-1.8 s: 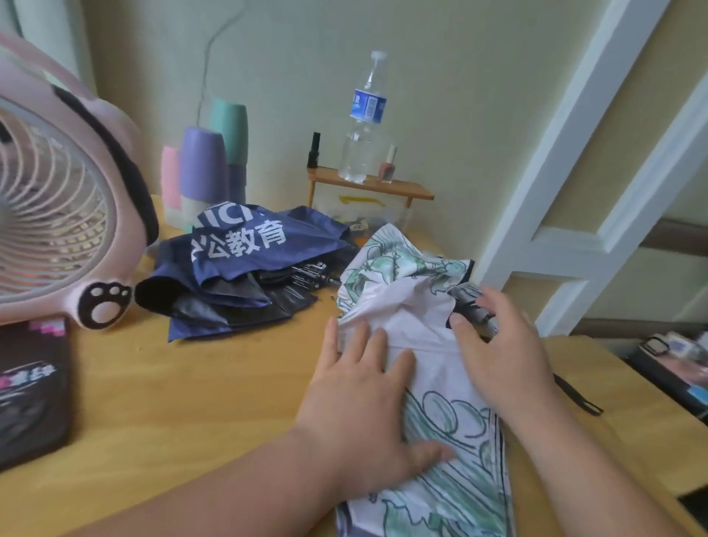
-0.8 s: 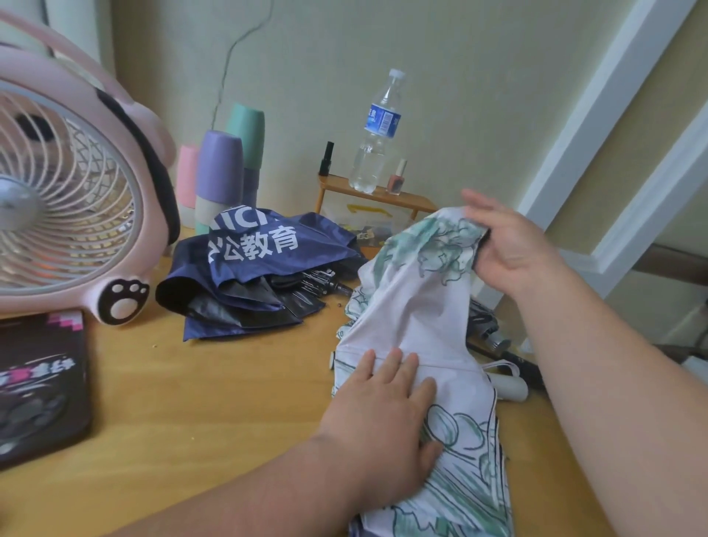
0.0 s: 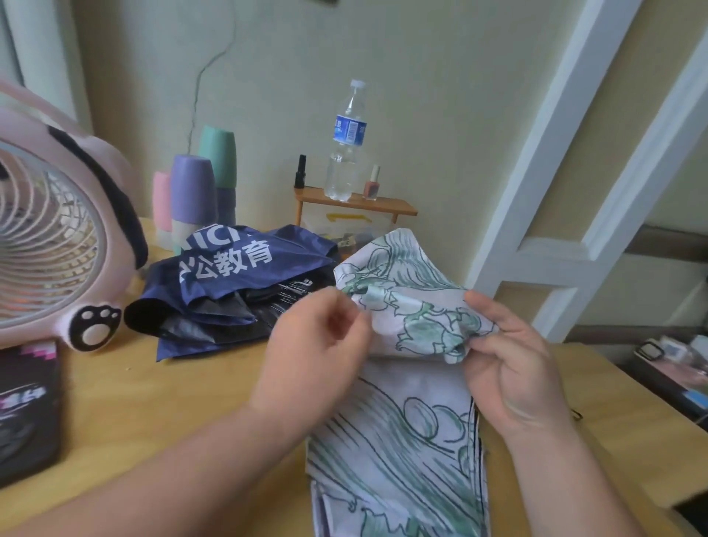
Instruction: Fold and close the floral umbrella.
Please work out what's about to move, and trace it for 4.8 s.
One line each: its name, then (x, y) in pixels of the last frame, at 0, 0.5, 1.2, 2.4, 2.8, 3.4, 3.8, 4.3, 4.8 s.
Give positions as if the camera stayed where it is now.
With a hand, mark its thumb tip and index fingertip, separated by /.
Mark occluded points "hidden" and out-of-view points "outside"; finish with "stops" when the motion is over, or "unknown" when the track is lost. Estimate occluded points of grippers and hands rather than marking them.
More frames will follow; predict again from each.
white and green floral umbrella: (400, 387) (409, 375) (406, 383) (404, 388) (405, 389) (408, 395) (410, 393) (413, 394) (416, 392)
left hand: (370, 310)/(360, 330) (372, 316)/(372, 322) (368, 293)/(345, 284) (373, 275)/(355, 263) (367, 327)/(352, 296) (364, 328)/(348, 295) (364, 355)/(359, 322) (371, 344)/(359, 312) (376, 357)/(367, 314)
right hand: (465, 342)/(461, 300) (452, 343)/(449, 292) (463, 303)/(484, 256) (488, 328)/(509, 267) (481, 313)/(502, 272) (458, 322)/(471, 283) (476, 329)/(479, 290) (467, 333)/(475, 295) (468, 343)/(462, 313)

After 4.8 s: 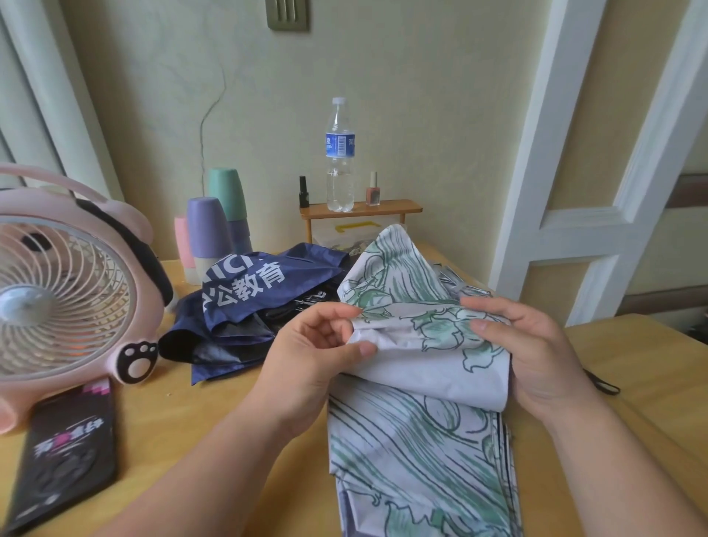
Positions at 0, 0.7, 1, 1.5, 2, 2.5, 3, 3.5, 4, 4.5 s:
white and green floral umbrella: (423, 382) (420, 380) (410, 387) (408, 386) (416, 386) (424, 383) (419, 376) (427, 384) (423, 388) (416, 392)
left hand: (376, 353)/(363, 314) (377, 338)/(355, 302) (359, 333)/(334, 300) (356, 341)/(332, 321) (377, 310)/(359, 282) (387, 377)/(386, 331) (349, 416)/(342, 408) (436, 371)/(424, 342) (419, 386)/(410, 355) (422, 405)/(406, 356)
right hand: (470, 328)/(462, 299) (481, 312)/(479, 314) (349, 298)/(394, 305) (355, 295)/(375, 286) (459, 302)/(465, 318) (492, 326)/(485, 292) (466, 431)/(461, 398) (474, 438)/(468, 423) (489, 437)/(485, 403) (483, 451)/(478, 434)

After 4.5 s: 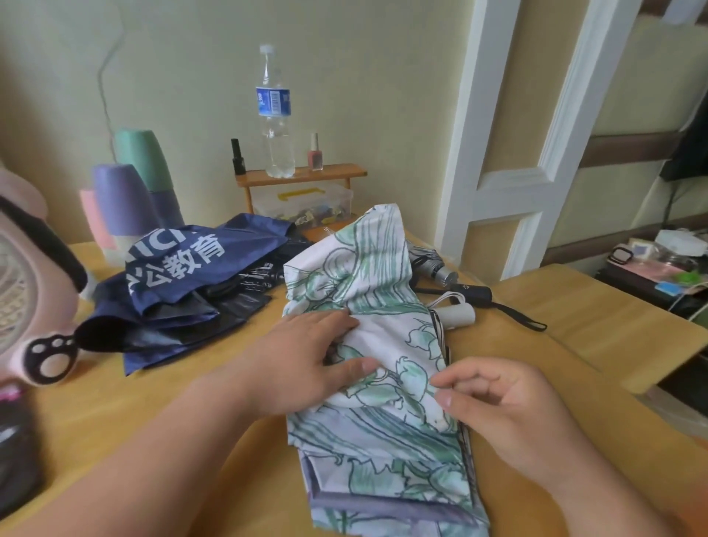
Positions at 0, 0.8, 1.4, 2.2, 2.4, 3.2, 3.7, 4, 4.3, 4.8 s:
left hand: (377, 360)/(359, 317) (383, 389)/(381, 360) (323, 391)/(305, 327) (330, 379)/(317, 366) (328, 399)/(317, 382) (294, 398)/(307, 387) (328, 409)/(307, 407) (327, 366)/(292, 371) (320, 396)/(316, 374) (384, 359)/(369, 314)
right hand: (435, 394)/(430, 379) (379, 299)/(369, 296) (383, 310)/(373, 311) (365, 343)/(367, 304) (368, 344)/(370, 303) (448, 417)/(440, 383) (435, 409)/(442, 439) (428, 413)/(440, 410) (434, 419)/(436, 409) (439, 426)/(431, 422)

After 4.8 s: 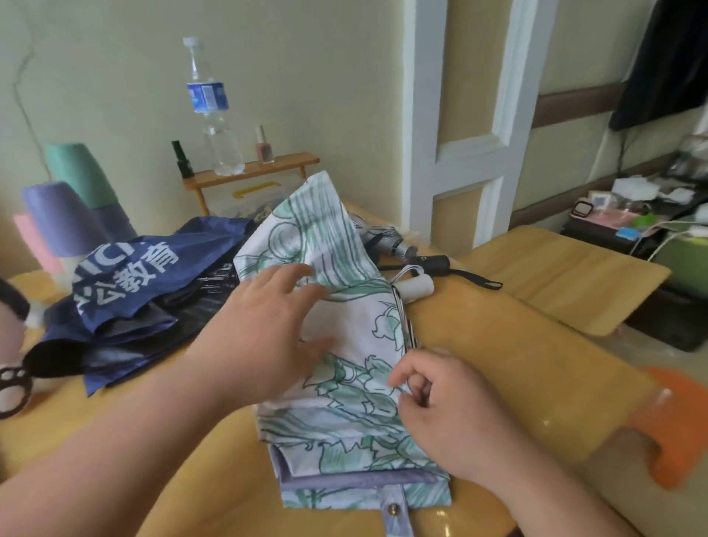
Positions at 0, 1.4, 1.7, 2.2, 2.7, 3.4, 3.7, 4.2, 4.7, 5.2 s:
white and green floral umbrella: (337, 329) (330, 347) (326, 350) (327, 351) (327, 353) (325, 353) (324, 349) (333, 327) (332, 333) (327, 327)
left hand: (338, 338)/(324, 298) (234, 419)/(211, 447) (290, 436)/(291, 415) (287, 413)/(280, 389) (273, 387)/(254, 356) (275, 406)/(283, 389) (283, 395)/(268, 409) (350, 355)/(314, 299) (352, 358)/(316, 299) (352, 358)/(328, 299)
right hand: (402, 393)/(392, 390) (270, 401)/(271, 309) (270, 411)/(266, 313) (286, 355)/(281, 302) (285, 417)/(274, 305) (313, 449)/(273, 313) (318, 451)/(274, 314) (343, 404)/(341, 276) (332, 392)/(345, 291) (336, 220)/(368, 202)

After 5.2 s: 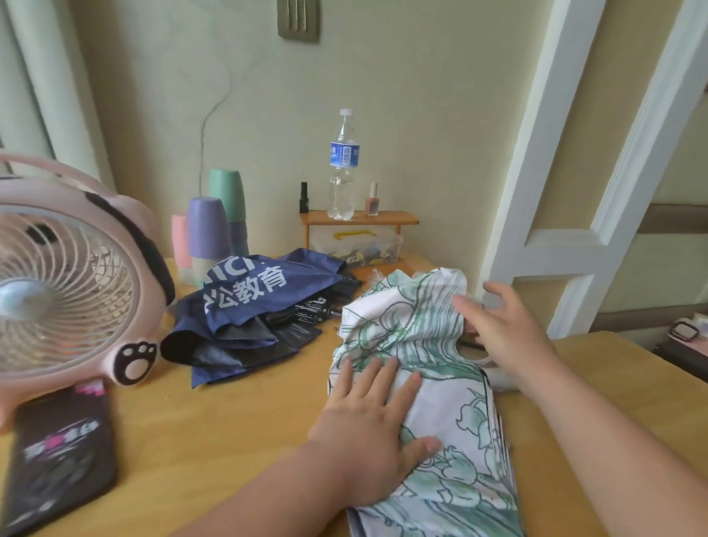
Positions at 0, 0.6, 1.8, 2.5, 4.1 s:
white and green floral umbrella: (415, 393) (414, 376) (432, 391) (421, 404) (418, 410)
left hand: (441, 435)/(421, 364) (457, 472)/(432, 375) (438, 352)/(436, 359) (355, 352)/(338, 348) (354, 380)/(339, 394)
right hand: (449, 292)/(476, 280) (450, 242)/(436, 232) (462, 394)/(464, 375) (509, 432)/(470, 389) (476, 470)/(461, 432)

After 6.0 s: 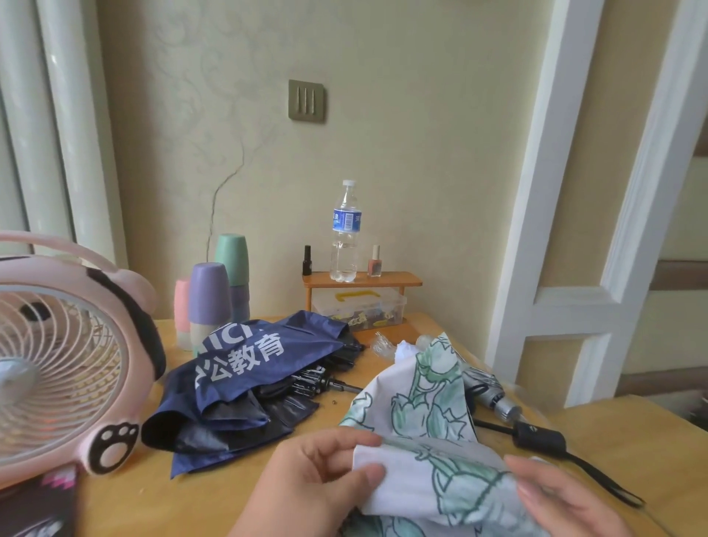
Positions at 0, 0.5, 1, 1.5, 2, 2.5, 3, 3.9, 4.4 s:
white and green floral umbrella: hidden (423, 485) (427, 496) outside outside outside outside outside outside

